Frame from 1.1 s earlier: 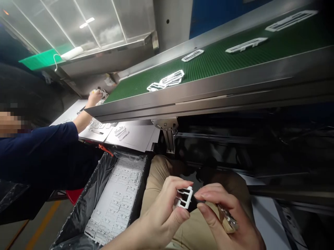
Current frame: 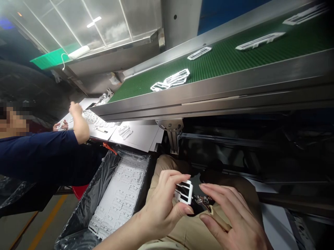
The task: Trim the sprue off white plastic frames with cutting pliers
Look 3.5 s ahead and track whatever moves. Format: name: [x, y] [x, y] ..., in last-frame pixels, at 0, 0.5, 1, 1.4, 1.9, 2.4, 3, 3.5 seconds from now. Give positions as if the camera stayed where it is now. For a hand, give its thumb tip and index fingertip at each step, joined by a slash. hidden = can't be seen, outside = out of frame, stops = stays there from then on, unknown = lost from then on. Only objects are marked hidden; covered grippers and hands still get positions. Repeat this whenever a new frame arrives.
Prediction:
white plastic frame: [183, 192] [181, 191] [181, 191] [179, 192] [179, 198] [176, 199] stops
cutting pliers with tan handles: [210, 208] [207, 207] [207, 206] [212, 204] [207, 210] [204, 211] [203, 211] [206, 209]
left hand: [193, 212]/[189, 177] [191, 209]/[186, 176] [190, 208]/[187, 178] [171, 188]/[188, 195] [176, 197]/[186, 201] [174, 199]/[185, 202] stops
right hand: [201, 210]/[201, 189] [204, 203]/[199, 189] [204, 202]/[197, 190] [206, 204]/[200, 184] [197, 211]/[193, 188] [201, 209]/[193, 193] [200, 209]/[193, 195] [200, 204]/[195, 196]

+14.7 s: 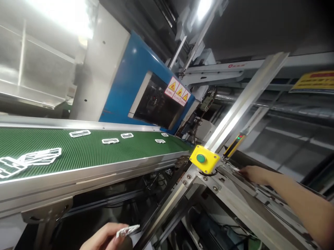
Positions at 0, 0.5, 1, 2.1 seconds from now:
white plastic frame: hidden hidden [177, 200] [251, 168]

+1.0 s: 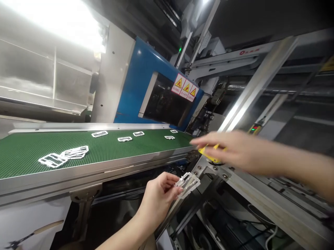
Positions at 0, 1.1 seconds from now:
white plastic frame: [187, 185] [261, 158]
left hand: [185, 187]/[177, 185] [209, 169]/[216, 145]
right hand: [196, 167]/[187, 156] [253, 162]/[251, 153]

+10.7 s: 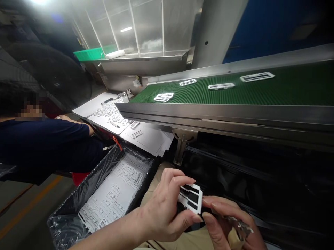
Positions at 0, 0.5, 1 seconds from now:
white plastic frame: [190, 197] [194, 202] [195, 203]
left hand: [202, 222]/[195, 182] [208, 230]/[199, 186] [209, 229]/[201, 189]

